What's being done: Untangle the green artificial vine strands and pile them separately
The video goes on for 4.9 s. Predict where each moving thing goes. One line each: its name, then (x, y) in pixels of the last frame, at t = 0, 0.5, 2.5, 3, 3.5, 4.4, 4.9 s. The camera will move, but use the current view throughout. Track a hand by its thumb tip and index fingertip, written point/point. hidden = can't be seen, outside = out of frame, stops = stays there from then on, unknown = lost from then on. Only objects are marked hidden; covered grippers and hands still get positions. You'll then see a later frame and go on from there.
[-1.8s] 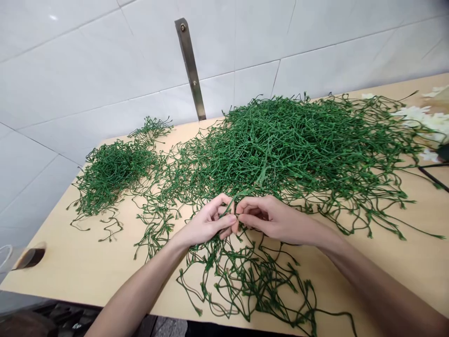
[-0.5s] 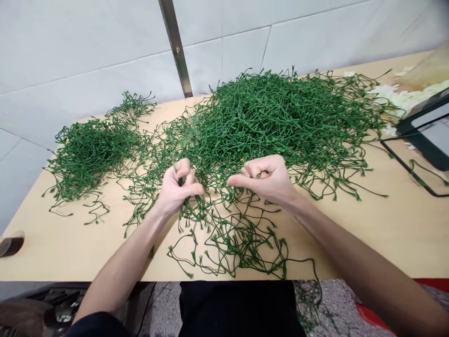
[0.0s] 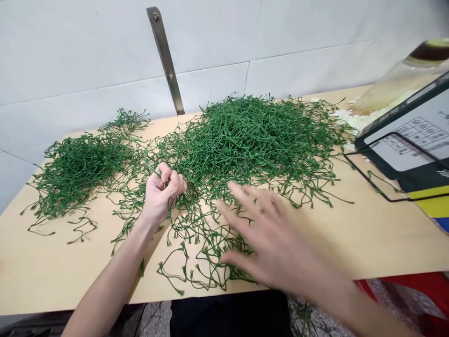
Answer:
branched green artificial vine sprig: (165, 183) (165, 183) (174, 185) (179, 187) (191, 187) (150, 171) (158, 170)
loose bunch of green vine strands: (219, 245) (253, 219) hidden hidden hidden hidden hidden
single green vine strand: (168, 267) (168, 267) (168, 267) (168, 267) (168, 267) (186, 245) (193, 216)
left hand: (182, 177)/(164, 183) (186, 179)/(165, 186) (172, 166)/(179, 178) (177, 168)/(185, 177) (197, 180)/(204, 182) (147, 160)/(149, 161) (164, 165)/(166, 169)
right hand: (222, 257)/(217, 206) (247, 242)/(231, 220) unknown

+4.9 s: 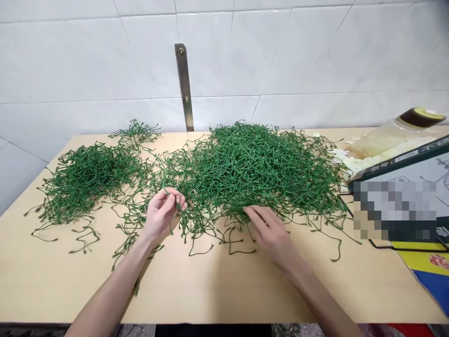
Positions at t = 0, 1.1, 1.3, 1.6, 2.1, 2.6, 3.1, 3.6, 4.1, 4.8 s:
branched green artificial vine sprig: (170, 198) (172, 208) (176, 209) (189, 210) (204, 217) (207, 217) (205, 220) (208, 222) (207, 225) (210, 225)
left hand: (176, 196)/(177, 197) (169, 205)/(173, 203) (174, 205)/(177, 203) (190, 210)/(192, 210) (209, 224)/(209, 216) (210, 218)/(212, 216) (213, 223)/(208, 223) (210, 224)/(208, 220) (212, 221)/(208, 218) (214, 230)/(210, 241)
right hand: (257, 221)/(241, 208) (217, 246)/(207, 240) (250, 236)/(236, 235) (296, 216)/(278, 206) (240, 202)/(240, 212) (212, 230)/(212, 232) (210, 234)/(212, 231) (218, 223)/(213, 220) (214, 230)/(213, 222) (218, 227)/(216, 231)

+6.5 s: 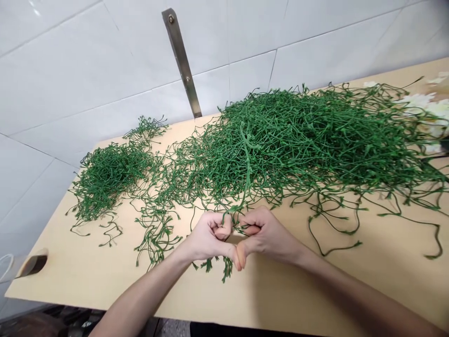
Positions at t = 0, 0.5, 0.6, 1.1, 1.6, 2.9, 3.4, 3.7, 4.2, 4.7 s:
branched green artificial vine sprig: (232, 217) (240, 223) (242, 234) (229, 220) (218, 223) (226, 211) (232, 217) (236, 220) (231, 211) (226, 211)
left hand: (246, 262)/(213, 235) (246, 280)/(222, 240) (244, 289)/(218, 242) (250, 270)/(210, 235) (247, 254)/(204, 235) (229, 209)/(220, 225) (239, 219)/(223, 240) (242, 221)/(224, 243) (220, 206)/(217, 234) (230, 211)/(225, 232)

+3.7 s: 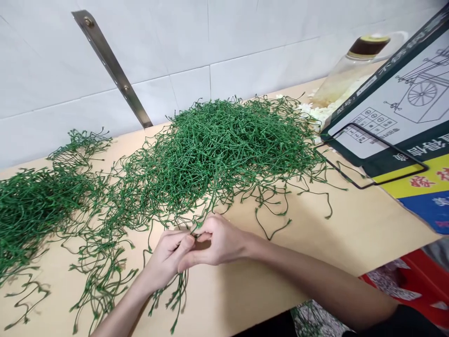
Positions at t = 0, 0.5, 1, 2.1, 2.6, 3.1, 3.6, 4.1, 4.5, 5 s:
branched green artificial vine sprig: (191, 234) (182, 227) (180, 226) (179, 237) (180, 239) (180, 238) (183, 246) (186, 235) (177, 236) (179, 231)
left hand: (193, 234)/(182, 262) (169, 225)/(172, 256) (183, 227)/(182, 250) (180, 232)/(180, 260) (176, 229)/(182, 256) (177, 231)/(187, 255) (187, 230)/(189, 258) (188, 226)/(196, 231) (176, 225)/(187, 231) (179, 224)/(186, 207)
right hand: (178, 270)/(215, 242) (188, 225)/(225, 220) (211, 202)/(210, 188) (185, 242)/(183, 242) (186, 238)/(180, 244) (186, 242)/(189, 241) (245, 281)/(240, 282) unknown

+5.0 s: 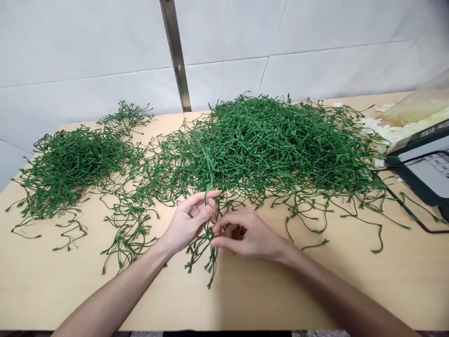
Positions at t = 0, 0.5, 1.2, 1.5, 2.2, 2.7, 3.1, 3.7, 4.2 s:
branched green artificial vine sprig: (208, 213) (219, 211) (220, 216) (221, 216) (222, 227) (221, 227) (222, 225) (219, 229) (197, 205)
left hand: (213, 207)/(219, 193) (215, 210)/(217, 198) (224, 221)/(219, 215) (224, 217)/(218, 213) (233, 241)/(219, 248) (231, 237)/(212, 253) (223, 227)/(205, 249) (241, 273)/(208, 244) (210, 217)/(186, 221)
right hand: (211, 241)/(216, 240) (226, 217)/(232, 216) (220, 233)/(233, 224) (225, 231)/(231, 224) (225, 253)/(231, 239) (221, 250)/(232, 245) (223, 249)/(244, 246) (237, 297)/(219, 252) (256, 199)/(274, 208)

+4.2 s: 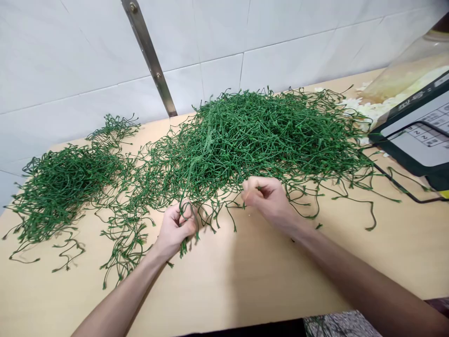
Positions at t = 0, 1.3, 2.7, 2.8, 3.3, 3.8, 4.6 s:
branched green artificial vine sprig: (187, 208) (208, 211) (209, 216) (209, 216) (213, 228) (209, 232) (205, 211)
left hand: (198, 218)/(179, 225) (214, 214)/(207, 216) (214, 218)/(214, 240) (214, 220)/(213, 239) (220, 245)/(200, 258) (221, 271)/(190, 250) (204, 210)/(212, 219)
right hand: (239, 194)/(261, 201) (218, 221)/(222, 219) (217, 223)/(220, 223) (218, 223)/(216, 223) (213, 268)/(234, 244) (213, 289)/(221, 256) (244, 192)/(231, 189)

